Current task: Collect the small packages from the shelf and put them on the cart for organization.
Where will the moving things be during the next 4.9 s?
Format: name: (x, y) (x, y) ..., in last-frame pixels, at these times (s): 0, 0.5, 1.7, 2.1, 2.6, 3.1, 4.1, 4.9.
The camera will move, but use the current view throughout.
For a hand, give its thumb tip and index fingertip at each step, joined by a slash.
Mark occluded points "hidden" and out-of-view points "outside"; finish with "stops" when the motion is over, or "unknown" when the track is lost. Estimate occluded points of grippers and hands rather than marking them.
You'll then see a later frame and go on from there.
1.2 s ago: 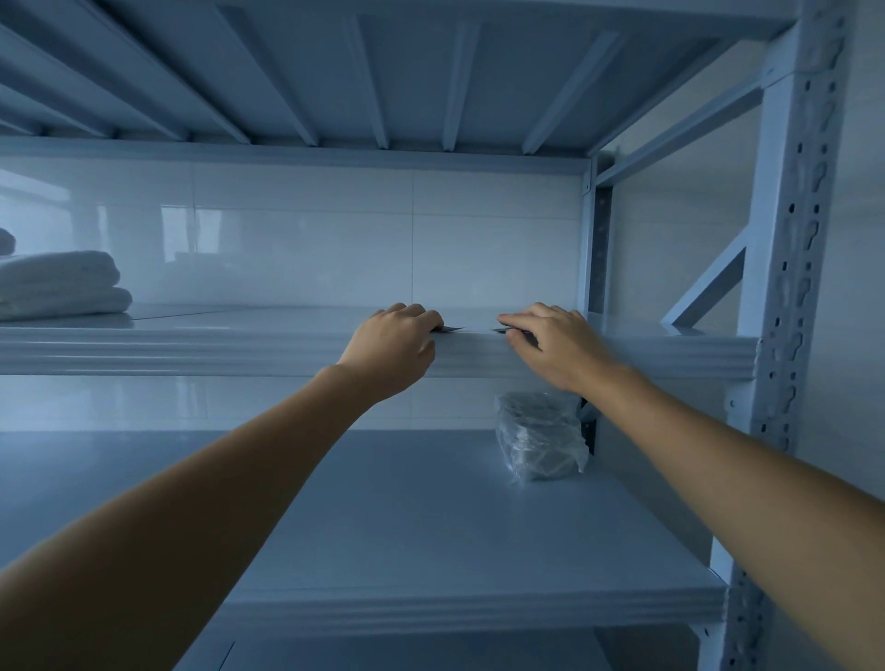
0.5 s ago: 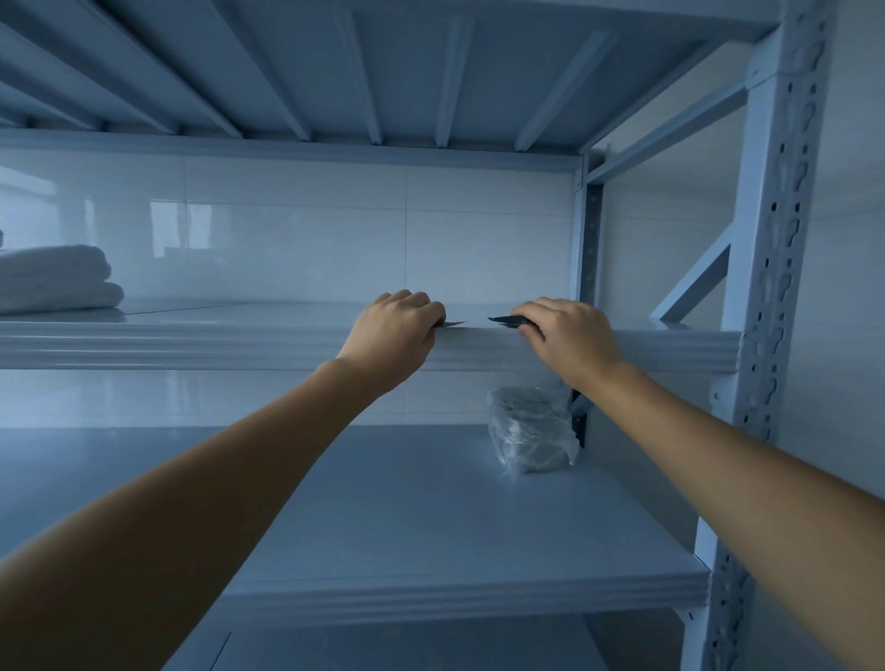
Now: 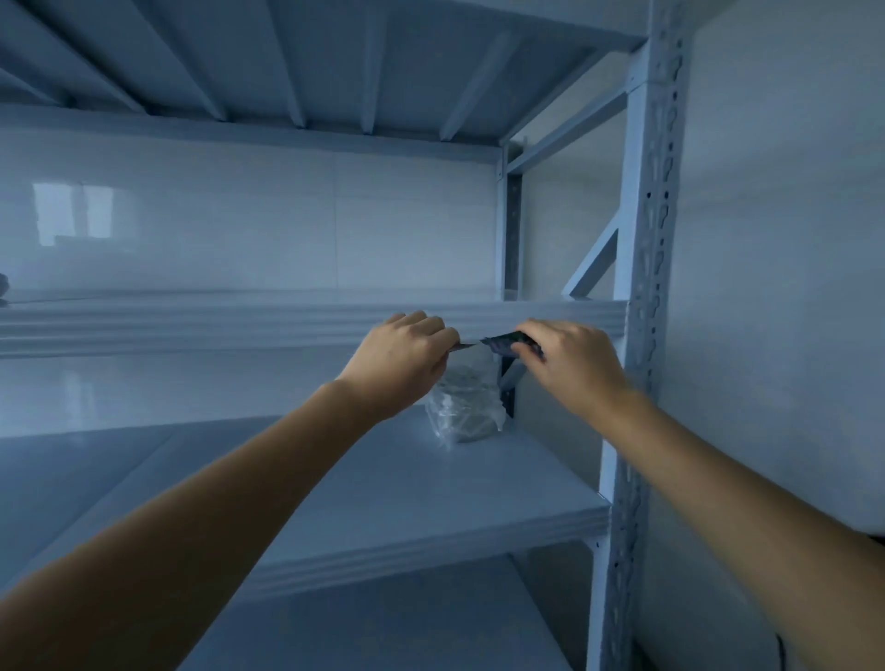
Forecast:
small red sachet: (462, 346) (559, 587) hidden hidden hidden hidden hidden hidden
small dark blue sachet: (506, 343) (630, 642) hidden hidden hidden hidden hidden hidden
left hand: (433, 345)/(437, 349) (512, 586)/(524, 585) unknown
right hand: (523, 345)/(527, 343) (648, 659)/(650, 639) unknown

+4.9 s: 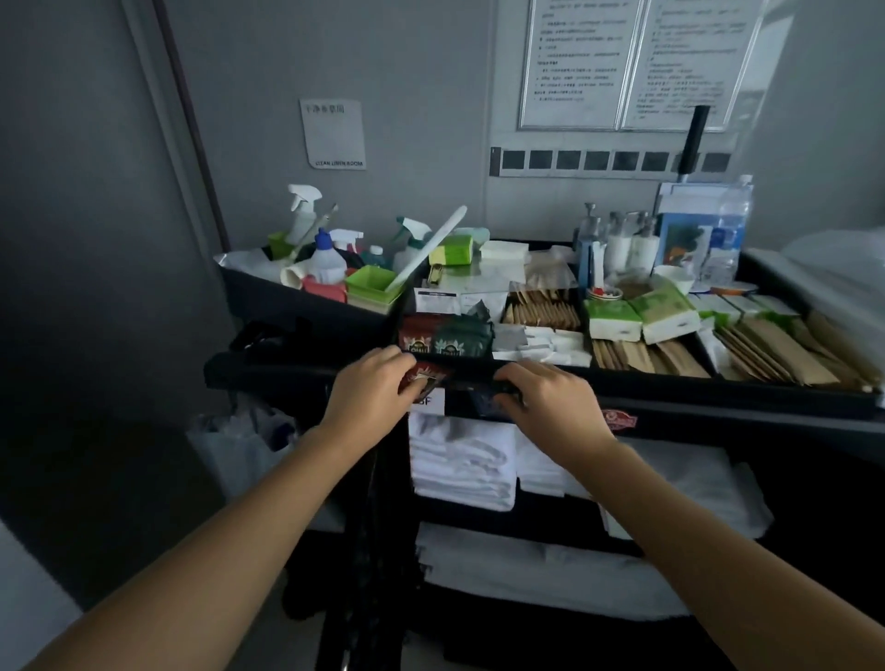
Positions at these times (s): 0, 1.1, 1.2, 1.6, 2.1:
small red sachet: (427, 376) (419, 335) (424, 342) stops
small dark blue sachet: (494, 394) (447, 347) (450, 349) (458, 348) (463, 348)
left hand: (421, 379)/(407, 380) (421, 342)/(421, 318) (426, 343)/(425, 327) (429, 340)/(429, 325) (427, 345)/(426, 340)
right hand: (502, 398)/(502, 382) (452, 350)/(455, 331) (456, 351)/(458, 338) (471, 347)/(466, 337) (466, 355)/(465, 347)

